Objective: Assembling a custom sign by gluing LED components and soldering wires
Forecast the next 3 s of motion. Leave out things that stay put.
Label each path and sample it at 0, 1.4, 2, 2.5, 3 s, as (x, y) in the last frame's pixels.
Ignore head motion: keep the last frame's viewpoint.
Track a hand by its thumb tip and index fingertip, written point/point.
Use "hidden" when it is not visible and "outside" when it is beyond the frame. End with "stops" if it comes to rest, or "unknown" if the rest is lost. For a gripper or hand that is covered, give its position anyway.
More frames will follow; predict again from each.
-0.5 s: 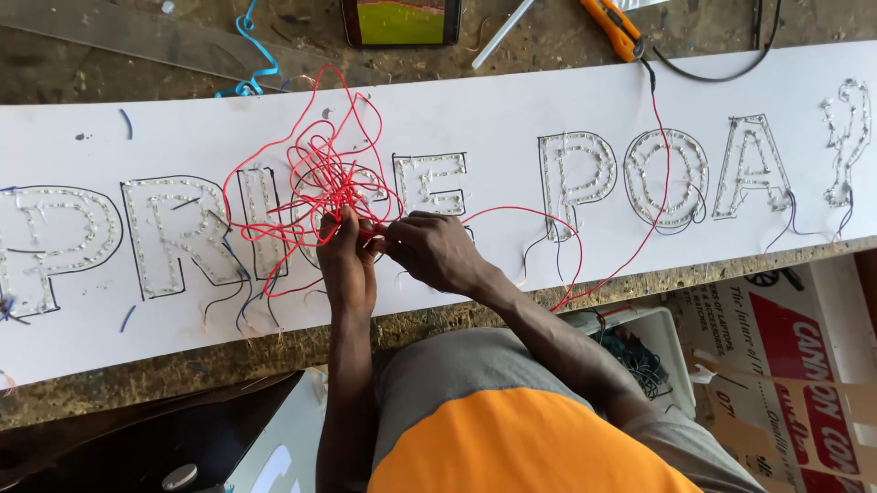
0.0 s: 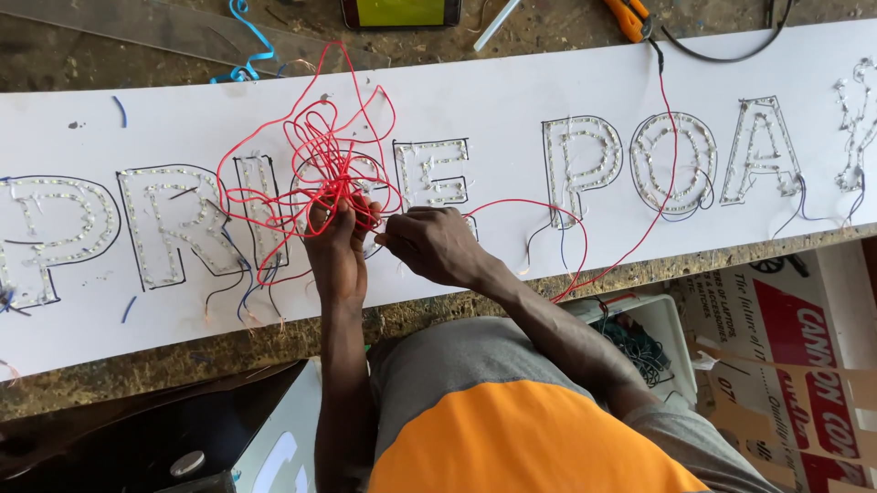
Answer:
tangled bundle of red wire: (329, 175) (342, 169) (319, 199) (289, 192) (314, 191)
left hand: (348, 202)/(345, 202) (296, 274)/(302, 259) (322, 234)/(301, 212) (291, 216)/(266, 221) (302, 237)/(284, 198)
right hand: (384, 236)/(399, 243) (383, 212)/(371, 201) (363, 244)/(352, 236) (348, 239)/(339, 222) (361, 226)/(346, 217)

